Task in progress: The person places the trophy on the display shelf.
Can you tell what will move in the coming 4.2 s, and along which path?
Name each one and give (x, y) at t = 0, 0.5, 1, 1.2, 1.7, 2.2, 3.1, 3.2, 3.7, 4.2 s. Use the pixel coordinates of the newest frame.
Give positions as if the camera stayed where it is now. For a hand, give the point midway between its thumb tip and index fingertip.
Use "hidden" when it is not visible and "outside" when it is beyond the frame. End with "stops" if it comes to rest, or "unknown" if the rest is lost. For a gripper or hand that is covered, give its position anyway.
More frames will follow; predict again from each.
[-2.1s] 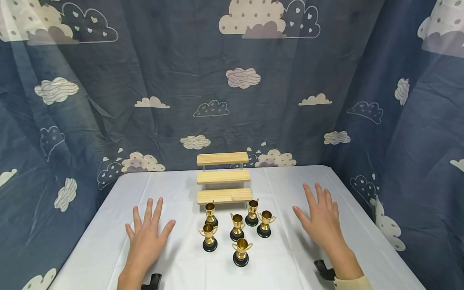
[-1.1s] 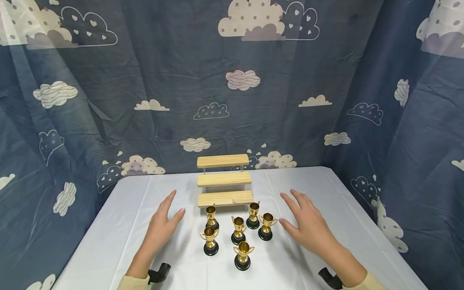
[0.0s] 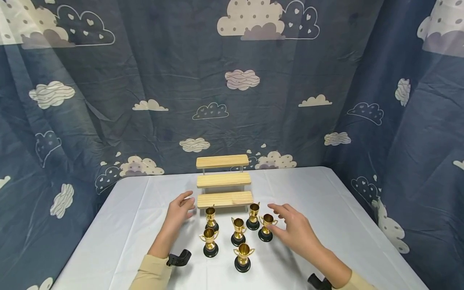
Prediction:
small gold trophy with black base: (266, 228) (266, 228) (266, 228) (266, 228) (267, 228) (267, 227) (273, 225) (273, 224) (274, 216) (274, 209)
right hand: (273, 214) (272, 216) (271, 219) (271, 219) (271, 219) (272, 218) (277, 214) (277, 213) (280, 207) (280, 200)

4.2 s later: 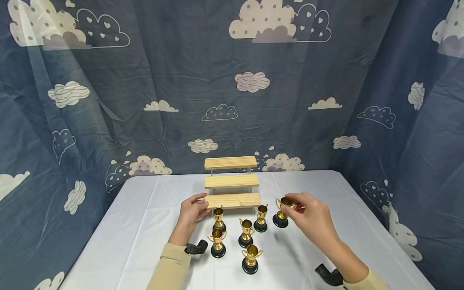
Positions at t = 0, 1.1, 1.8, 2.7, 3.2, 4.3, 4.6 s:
small gold trophy with black base: (283, 212) (272, 195) (260, 187) (246, 177) (236, 167) (218, 153) (216, 152)
right hand: (289, 202) (278, 186) (265, 178) (250, 168) (241, 158) (222, 143) (220, 142)

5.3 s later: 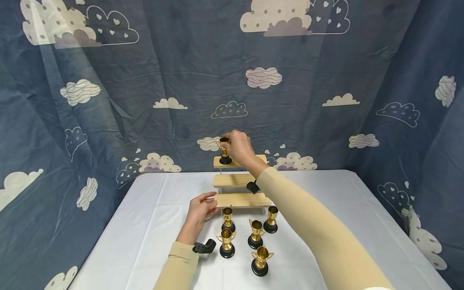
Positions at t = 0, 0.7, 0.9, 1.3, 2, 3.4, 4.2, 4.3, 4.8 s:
right hand: (228, 141) (229, 138) (229, 138) (234, 138) (242, 143) (259, 175) (271, 196) (272, 198) (277, 204)

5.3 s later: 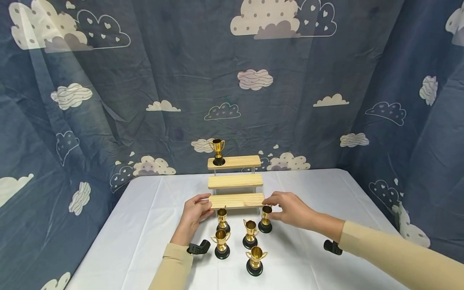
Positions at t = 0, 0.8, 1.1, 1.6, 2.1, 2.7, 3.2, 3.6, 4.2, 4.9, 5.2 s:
small gold trophy with black base: (265, 219) (266, 219) (265, 219) (266, 220) (268, 218) (269, 216) (269, 213) (268, 209) (265, 203) (256, 191) (251, 185)
right hand: (271, 210) (270, 212) (270, 212) (270, 211) (272, 210) (273, 207) (274, 203) (273, 200) (269, 194) (261, 182) (257, 176)

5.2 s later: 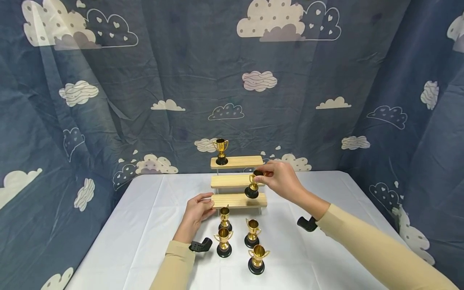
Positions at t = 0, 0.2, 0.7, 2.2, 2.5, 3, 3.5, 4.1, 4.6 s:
small gold trophy with black base: (254, 184) (252, 181) (249, 175) (241, 157) (241, 155) (240, 152) stops
right hand: (260, 175) (259, 173) (255, 166) (246, 148) (246, 146) (244, 142) (242, 141) stops

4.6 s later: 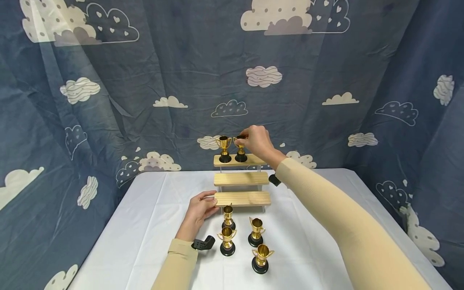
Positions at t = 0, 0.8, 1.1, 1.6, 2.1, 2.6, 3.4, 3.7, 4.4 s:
right hand: (243, 139) (243, 139) (244, 138) (248, 137) (257, 142) (264, 153) (265, 178) (263, 189) (262, 205)

